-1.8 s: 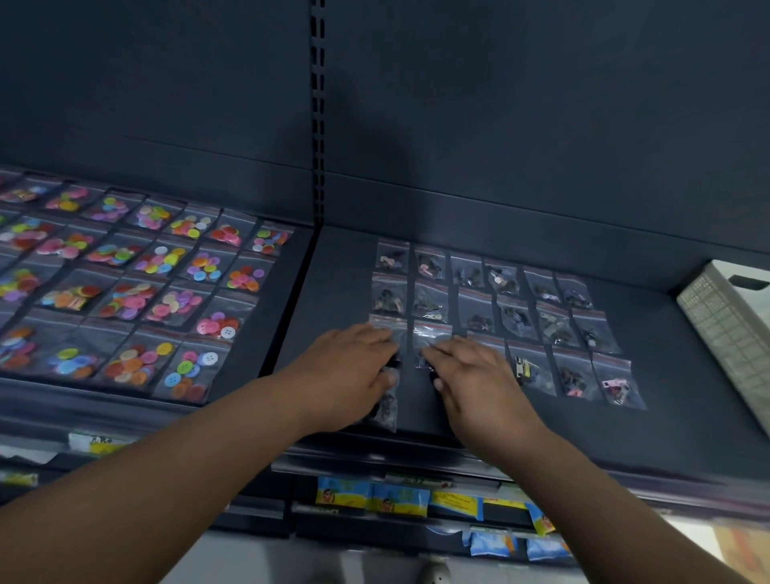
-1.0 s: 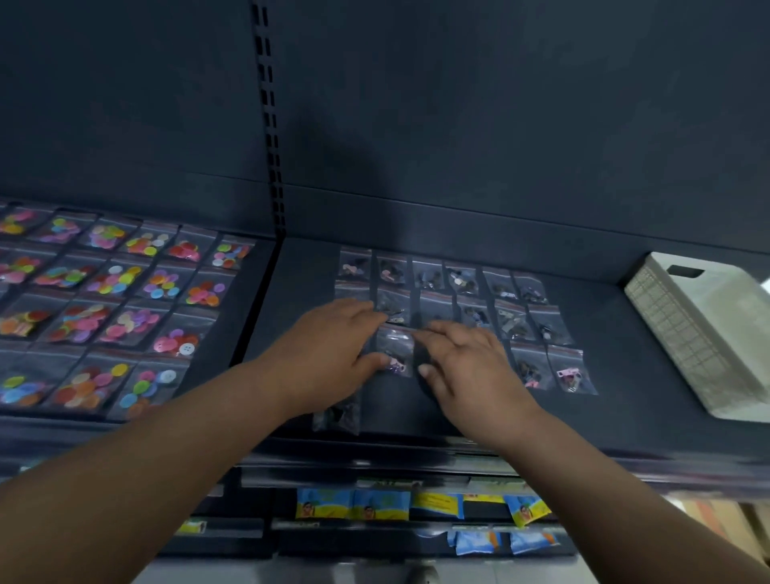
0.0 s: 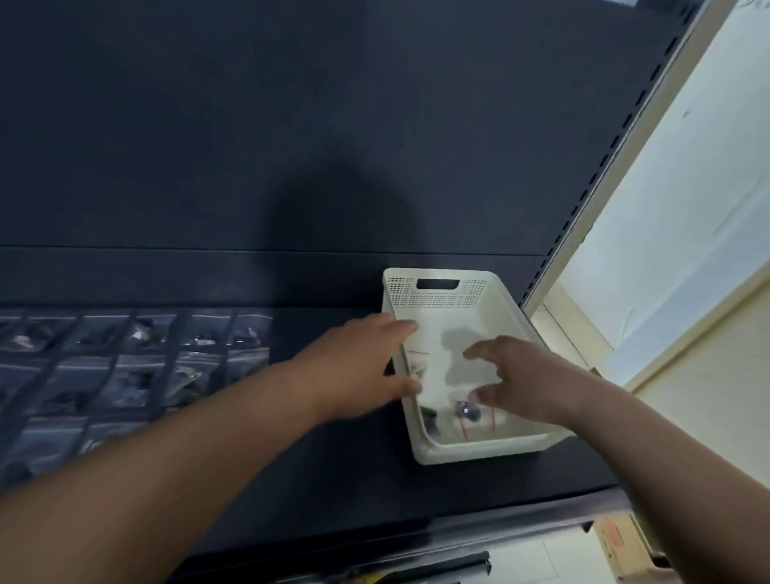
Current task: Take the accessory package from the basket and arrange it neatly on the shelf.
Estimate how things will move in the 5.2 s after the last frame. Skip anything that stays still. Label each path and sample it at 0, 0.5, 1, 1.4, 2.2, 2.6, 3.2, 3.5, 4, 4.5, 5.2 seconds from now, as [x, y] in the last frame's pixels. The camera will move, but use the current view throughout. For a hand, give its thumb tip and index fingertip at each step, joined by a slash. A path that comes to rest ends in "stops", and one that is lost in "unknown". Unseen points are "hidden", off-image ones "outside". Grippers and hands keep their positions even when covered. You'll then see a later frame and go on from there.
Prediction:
clear zip bag of dark metal accessories: [472, 412] [455, 401] [469, 382] [481, 366] [227, 369] outside outside outside outside outside outside
clear zip bag with pink and metal accessories: [416, 372] [416, 372] [416, 372] [447, 361] [211, 386] [88, 404] [26, 429] [11, 436] [12, 436] [13, 437] outside
clear zip bag of silver metal accessories: [430, 420] hidden hidden hidden hidden outside outside outside outside outside outside
left hand: [427, 380]/[423, 314] [460, 396]/[439, 321] [470, 395]/[445, 323] [464, 375]/[441, 318] [177, 380]/[201, 357] outside outside outside outside outside outside
right hand: [469, 394]/[460, 346] [444, 430]/[436, 379] [469, 373]/[452, 347] [465, 362]/[466, 358] [223, 367]/[227, 364] outside outside outside outside outside outside

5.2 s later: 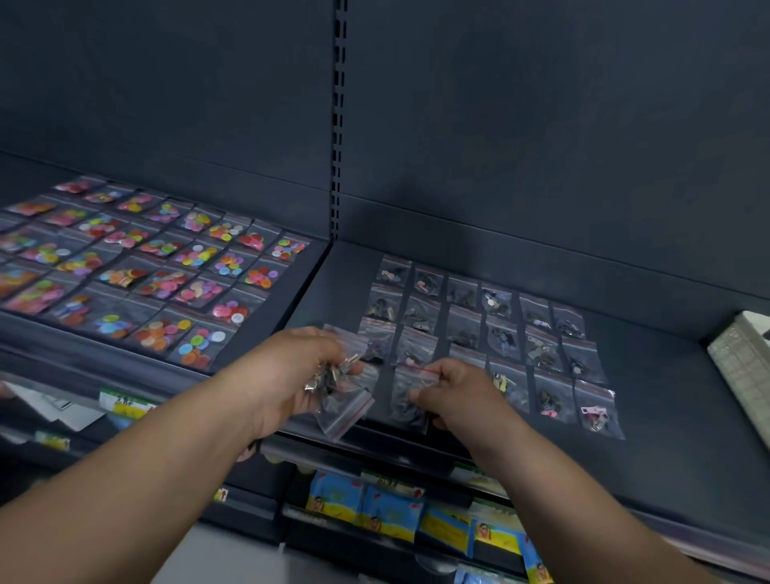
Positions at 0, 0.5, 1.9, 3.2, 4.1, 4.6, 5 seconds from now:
clear zip bag with pink and metal accessories: [343, 365] [352, 370] [446, 363] [464, 400] [461, 426] stops
clear zip bag of silver metal accessories: [343, 409] [351, 422] [411, 426] [396, 425] [432, 377] [473, 373] [515, 372]
left hand: [342, 359]/[354, 352] [359, 373]/[363, 364] [449, 379]/[444, 373] [437, 382]/[438, 381] [423, 363]/[430, 339] [463, 373]/[461, 374] [510, 387]/[507, 382]
right hand: [407, 390]/[412, 382] [413, 399]/[401, 381] [442, 388]/[446, 363] [473, 386]/[472, 387] [474, 355]/[468, 373] [476, 369]/[481, 369] [508, 394]/[501, 361]

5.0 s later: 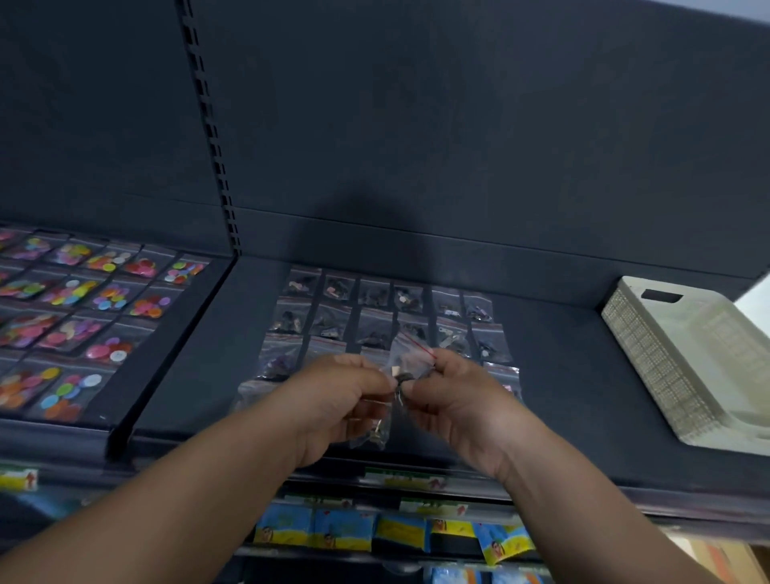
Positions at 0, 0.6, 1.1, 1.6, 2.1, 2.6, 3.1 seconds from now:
clear zip bag of silver metal accessories: [409, 367] [439, 395] [418, 425] [413, 427] [424, 433] stops
left hand: [397, 383]/[392, 380] [426, 390]/[422, 388] [373, 401]/[378, 387] [373, 422]/[376, 426] [401, 396]/[397, 389] [454, 423]/[439, 371] [452, 408]/[434, 358]
right hand: [397, 391]/[390, 359] [453, 397]/[453, 379] [429, 421]/[435, 387] [419, 432]/[405, 423] [457, 399]/[443, 375] [467, 410]/[450, 373] [500, 401]/[483, 367]

